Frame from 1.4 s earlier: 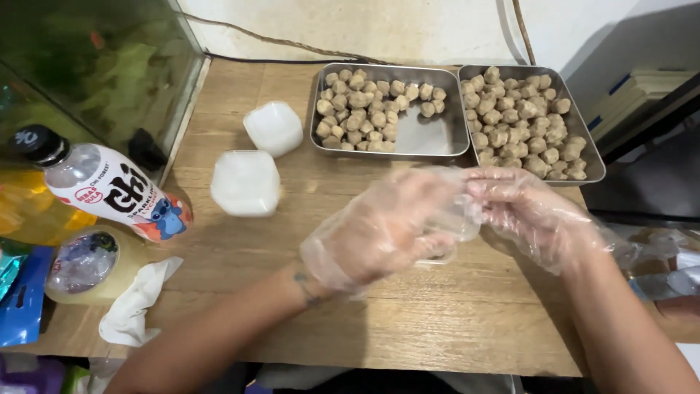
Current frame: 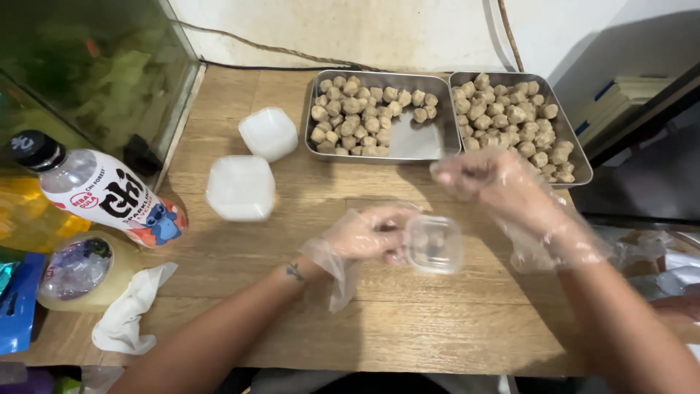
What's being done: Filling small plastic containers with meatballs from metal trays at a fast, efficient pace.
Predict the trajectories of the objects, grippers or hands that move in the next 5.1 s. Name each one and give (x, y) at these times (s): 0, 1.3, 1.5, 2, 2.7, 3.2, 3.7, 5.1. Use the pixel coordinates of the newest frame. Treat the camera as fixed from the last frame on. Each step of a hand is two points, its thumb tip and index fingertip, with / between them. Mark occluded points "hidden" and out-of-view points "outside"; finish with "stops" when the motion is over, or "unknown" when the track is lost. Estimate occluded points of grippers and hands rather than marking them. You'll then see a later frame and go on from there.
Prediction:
clear plastic container: (241, 187) (245, 183) (248, 181) (302, 168) (433, 249) (436, 253) (431, 245) (431, 245)
left hand: (407, 240)/(420, 214) (229, 221)/(237, 222) (227, 212)/(245, 208) (284, 175)/(279, 187) (375, 191)/(383, 187) (392, 156)/(375, 153) (387, 148)/(381, 142) (343, 138)/(346, 140)
right hand: (431, 188)/(429, 182) (411, 124)/(404, 111) (428, 132)/(421, 123) (427, 140)/(419, 135) (429, 233)/(414, 230) (428, 239)/(419, 234) (433, 164)/(428, 170) (444, 194)/(416, 192)

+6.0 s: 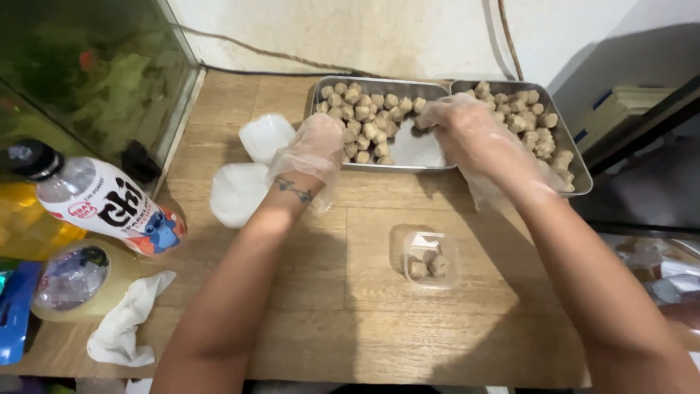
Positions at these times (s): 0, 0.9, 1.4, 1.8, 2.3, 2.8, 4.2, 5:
clear plastic lid: hidden hidden hidden hidden hidden (282, 136) (461, 230) (434, 251)
pair of meatballs: (424, 119) (436, 240) (434, 244) (433, 247) (431, 251) (431, 251) hidden (430, 250)
left hand: (318, 154)/(318, 157) (345, 162)/(342, 161) (418, 239)/(414, 230) (415, 244)/(404, 240) (319, 125)/(310, 125) (298, 163)/(267, 123) (444, 256)/(456, 199) (400, 247)/(401, 229)
right hand: (436, 138)/(428, 135) (451, 238)/(415, 239) (413, 259)/(401, 246) (418, 249)/(403, 246) (475, 198)/(474, 193) (491, 172)/(492, 169) (480, 223)/(468, 199) (446, 253)/(444, 228)

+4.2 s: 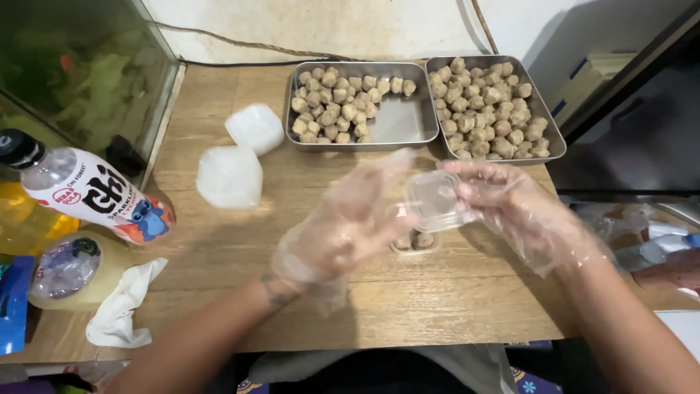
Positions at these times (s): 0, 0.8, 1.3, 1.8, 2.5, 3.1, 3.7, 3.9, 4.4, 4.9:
clear plastic container: (416, 233) (415, 228) (434, 240) (473, 279) hidden hidden hidden hidden hidden hidden
clear plastic lid: (436, 200) (414, 224) (434, 237) (473, 277) hidden hidden hidden hidden hidden hidden
clear plastic container: (230, 176) (230, 176) (230, 176) (229, 177) (229, 177) (230, 177) (225, 176) (212, 158) (375, 209) (394, 203)
pair of meatballs: (413, 241) (414, 238) (433, 250) hidden hidden hidden hidden hidden hidden hidden
pair of meatballs: hidden (412, 224) (432, 232) hidden hidden hidden hidden hidden hidden hidden
pair of meatballs: hidden hidden hidden hidden hidden hidden hidden hidden (394, 117) (399, 184)
left hand: (416, 222)/(423, 166) (383, 224)/(385, 207) (405, 246)/(417, 216) (282, 173)/(287, 178) (224, 210)/(224, 210) (224, 210)/(223, 213) (168, 182)/(185, 151) (181, 171)/(199, 142) (372, 237)/(386, 222) (395, 243)/(389, 157)
right hand: (455, 192)/(443, 170) (425, 224)/(423, 201) (425, 153)/(419, 138) (345, 106)/(343, 102) (378, 122)/(376, 117) (412, 141)/(405, 134) (355, 131)/(342, 122) (357, 138)/(346, 125) (384, 119)/(376, 107) (391, 197)/(386, 185)

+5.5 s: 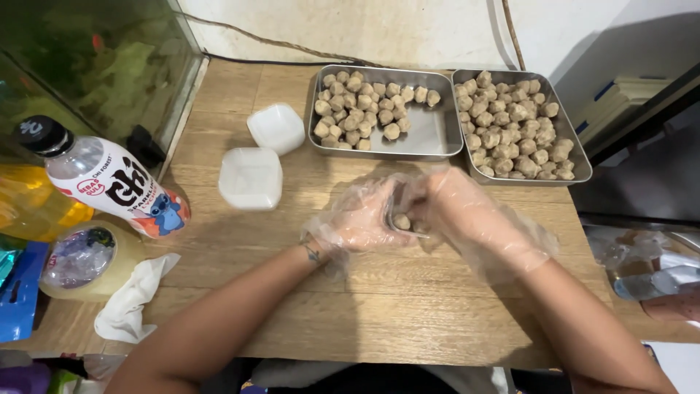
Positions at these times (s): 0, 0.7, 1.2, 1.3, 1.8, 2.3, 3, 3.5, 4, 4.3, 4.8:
clear plastic lid: hidden hidden hidden hidden hidden hidden (286, 121) (286, 110) (270, 68) (407, 166) (449, 186)
pair of meatballs: (397, 128) (400, 128) (422, 199) (418, 204) (421, 206) stops
left hand: (415, 246)/(408, 187) (403, 213)/(388, 151) (407, 244)/(406, 215) (406, 244)/(399, 221) (410, 239)/(405, 217) (327, 128)/(315, 93) (291, 144)/(285, 79) (298, 131)/(284, 79) (296, 88)/(283, 71) (416, 164)/(412, 133) (393, 174)/(391, 170)
right hand: (410, 210)/(404, 202) (401, 142)/(395, 127) (415, 216)/(408, 201) (411, 219)/(406, 205) (418, 202)/(412, 200) (467, 148)/(463, 150) (491, 136)/(491, 127) (467, 144)/(469, 138) (462, 145)/(468, 135) (431, 192)/(445, 121) (440, 225)/(434, 159)

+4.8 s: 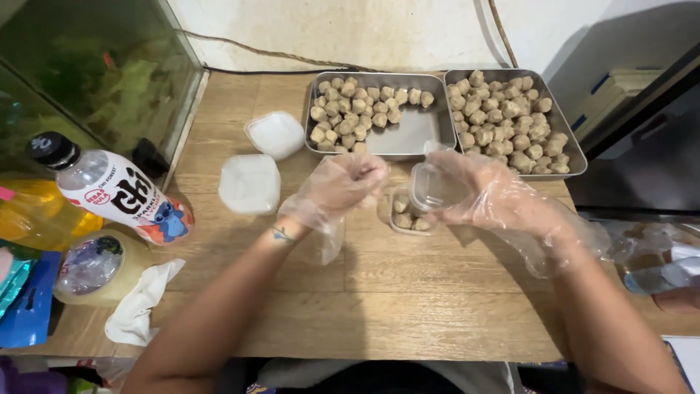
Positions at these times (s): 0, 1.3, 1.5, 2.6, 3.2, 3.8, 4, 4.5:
clear plastic container: (413, 212) (467, 279) (518, 351) hidden hidden hidden hidden hidden
clear plastic lid: (440, 186) (469, 276) (521, 349) hidden hidden hidden hidden hidden
clear plastic container: (249, 183) (249, 183) (249, 183) (249, 183) (246, 182) (387, 216) (409, 229) (413, 226)
pair of meatballs: (412, 222) (464, 289) hidden hidden hidden hidden hidden hidden
pair of meatballs: (409, 205) (462, 269) hidden hidden hidden hidden hidden hidden
pair of meatballs: hidden hidden hidden (386, 116) (389, 120) (437, 116) (444, 154) (411, 216)
left hand: (386, 176)/(385, 172) (410, 226)/(418, 216) (423, 250)/(436, 206) (226, 206)/(237, 202) (239, 201)/(233, 200) (374, 246)/(393, 240) (410, 258)/(432, 236) (418, 264)/(410, 191)
right hand: (432, 224)/(424, 159) (408, 145)/(406, 125) (394, 104)/(395, 96) (407, 118)/(398, 107) (404, 145)/(389, 127) (442, 109)/(425, 106) (445, 145)/(424, 140) (404, 205)/(387, 209)

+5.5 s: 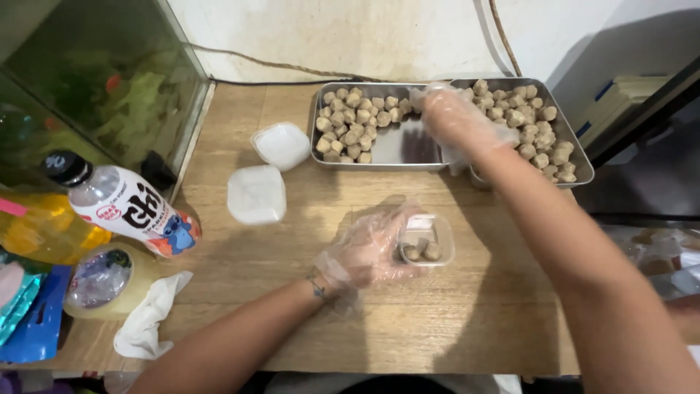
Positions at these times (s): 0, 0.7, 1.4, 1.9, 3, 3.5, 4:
clear plastic lid: hidden hidden (276, 147) (289, 142) (431, 211) (434, 223) (428, 234)
pair of meatballs: (422, 105) (419, 162) (423, 206) (426, 237) stops
left hand: (424, 279)/(420, 214) (421, 274)/(417, 201) (425, 282)/(418, 193) (303, 155)/(277, 121) (428, 217)/(432, 214) (397, 211)/(398, 203) (403, 222)/(403, 211)
right hand: (433, 120)/(425, 119) (413, 173)/(399, 164) (424, 192)/(409, 230) (456, 181)/(452, 175) (426, 209)/(428, 162) (455, 224)/(436, 193) (445, 238)/(429, 204)

